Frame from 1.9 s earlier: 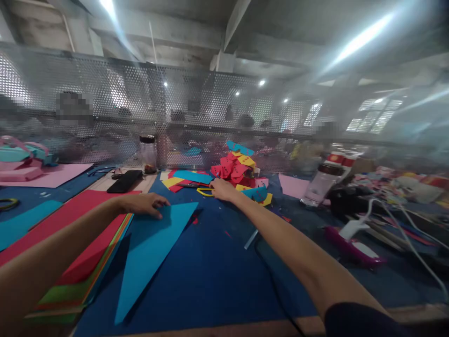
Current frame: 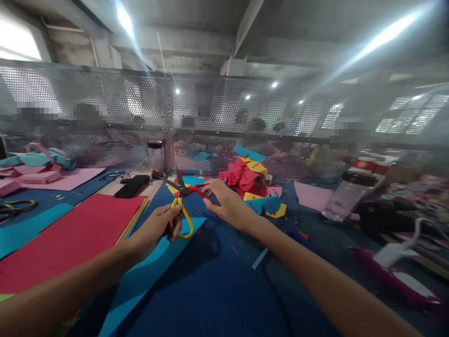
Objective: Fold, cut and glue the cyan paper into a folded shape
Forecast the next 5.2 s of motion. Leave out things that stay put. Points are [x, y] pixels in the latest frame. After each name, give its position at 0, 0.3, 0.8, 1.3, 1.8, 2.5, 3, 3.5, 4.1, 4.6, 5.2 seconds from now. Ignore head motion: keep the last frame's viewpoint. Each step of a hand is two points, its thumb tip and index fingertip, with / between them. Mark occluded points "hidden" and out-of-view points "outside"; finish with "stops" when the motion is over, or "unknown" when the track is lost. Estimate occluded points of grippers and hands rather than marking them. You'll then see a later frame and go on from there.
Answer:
cyan folded paper triangle: [144, 270] [144, 270] [144, 270] [144, 270] [157, 252] [156, 252] [157, 252] [160, 238] [168, 238] stops
scissors with red and yellow handles: [182, 198] [180, 196] [214, 214] [220, 209] [223, 208] [225, 216] [227, 219] [245, 229] [259, 242] [262, 258] [257, 256]
left hand: [185, 202]/[176, 230] [187, 198]/[182, 223] [221, 226]/[216, 242] [212, 252]/[213, 240] [159, 267]/[152, 225] [159, 266]/[154, 225] [158, 261]/[163, 230] [151, 240]/[156, 202] [157, 240]/[167, 198] [158, 241]/[172, 215] [156, 244]/[170, 219]
right hand: [206, 199]/[202, 192] [205, 198]/[202, 207] [210, 194]/[208, 206] [217, 189]/[214, 203] [216, 189]/[215, 203] [218, 199]/[218, 212] [219, 201]/[220, 215] [225, 215]/[236, 229] [240, 232]/[254, 243] [242, 247]/[260, 256] [237, 244]/[253, 251]

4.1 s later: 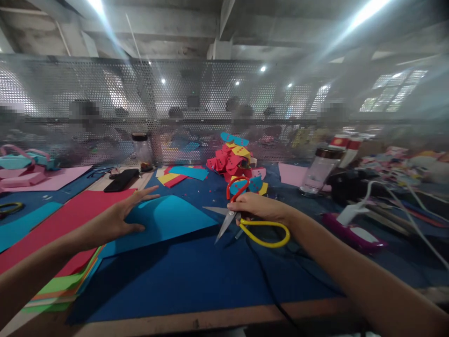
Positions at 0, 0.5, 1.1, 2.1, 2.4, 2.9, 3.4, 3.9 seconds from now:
scissors with red and yellow handles: [239, 214] [241, 226] [238, 226] [241, 242] [242, 245] [241, 247] [230, 247] [227, 249]
left hand: [148, 222]/[155, 185] [150, 224]/[162, 201] [148, 227]/[160, 204] [176, 245]/[190, 230] [179, 244]/[193, 230] stops
right hand: [223, 207]/[237, 217] [225, 220]/[241, 226] [221, 219]/[237, 223] [225, 234]/[239, 239] [226, 236]/[241, 242] [223, 238]/[239, 244] [213, 238]/[229, 246] [211, 237]/[224, 245]

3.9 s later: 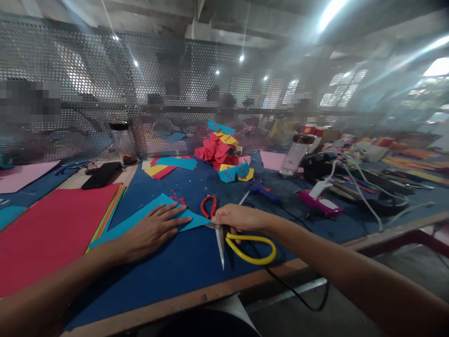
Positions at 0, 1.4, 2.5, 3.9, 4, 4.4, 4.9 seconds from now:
scissors with red and yellow handles: [224, 229] [230, 231] [234, 235] stops
left hand: [178, 230]/[191, 219] [182, 237]/[199, 228] [187, 243]/[202, 229] [185, 243]/[200, 227] unknown
right hand: [209, 221]/[221, 227] [213, 221]/[226, 227] [218, 225]/[233, 230] [216, 226]/[230, 232] stops

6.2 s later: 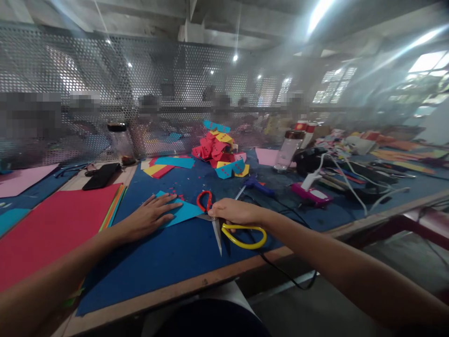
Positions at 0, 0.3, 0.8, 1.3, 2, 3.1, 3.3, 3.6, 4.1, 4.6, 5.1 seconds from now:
cyan folded paper triangle: [160, 211] [159, 208] [158, 201] [159, 190] [154, 190] [160, 194] [160, 194] [160, 194] [157, 195] stops
scissors with red and yellow handles: [221, 221] [217, 215] [211, 205] [211, 194] [204, 196] [206, 200] [203, 200] stops
left hand: [173, 216]/[182, 205] [174, 218]/[181, 199] [175, 213]/[182, 197] [167, 194]/[176, 188] [168, 198]/[175, 189] [167, 199]/[174, 190] [167, 199]/[174, 190] [167, 198]/[174, 189] [159, 194]/[165, 187] stops
right hand: [208, 213]/[221, 218] [205, 208]/[218, 213] [200, 198]/[208, 205] [200, 185]/[209, 194] [194, 190]/[201, 196] [195, 195]/[203, 200] [194, 194]/[201, 201] stops

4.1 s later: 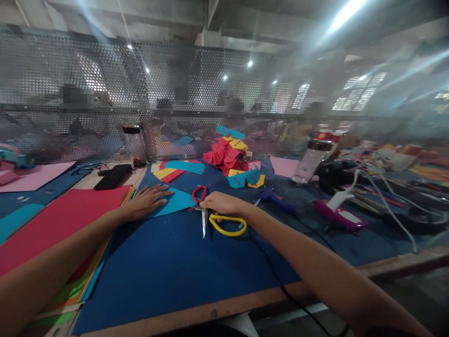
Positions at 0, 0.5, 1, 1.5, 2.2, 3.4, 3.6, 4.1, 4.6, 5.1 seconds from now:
right hand: [200, 204]/[208, 212] [199, 205]/[206, 213] [200, 205]/[208, 213] [199, 206]/[207, 212] [200, 204]/[210, 210] [196, 206]/[205, 211] [195, 206]/[205, 211] [191, 206]/[201, 212] stops

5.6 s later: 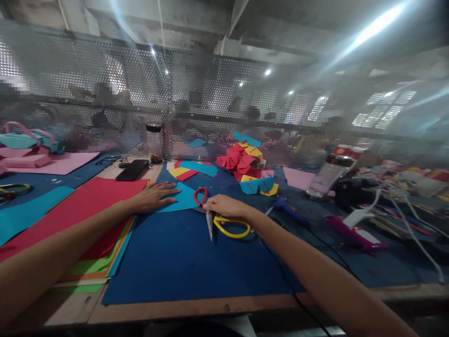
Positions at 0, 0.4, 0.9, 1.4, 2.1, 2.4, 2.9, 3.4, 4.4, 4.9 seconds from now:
scissors with red and yellow handles: [214, 214] [212, 215] [210, 215] [208, 215] [206, 215] [204, 214] stops
right hand: [203, 206]/[214, 212] [201, 206]/[211, 214] [198, 206]/[209, 214] [196, 206]/[207, 214] [195, 207]/[206, 213] [193, 206]/[203, 213] [191, 206]/[201, 214] [194, 206]/[204, 212] [191, 207]/[201, 212] [191, 207]/[201, 212]

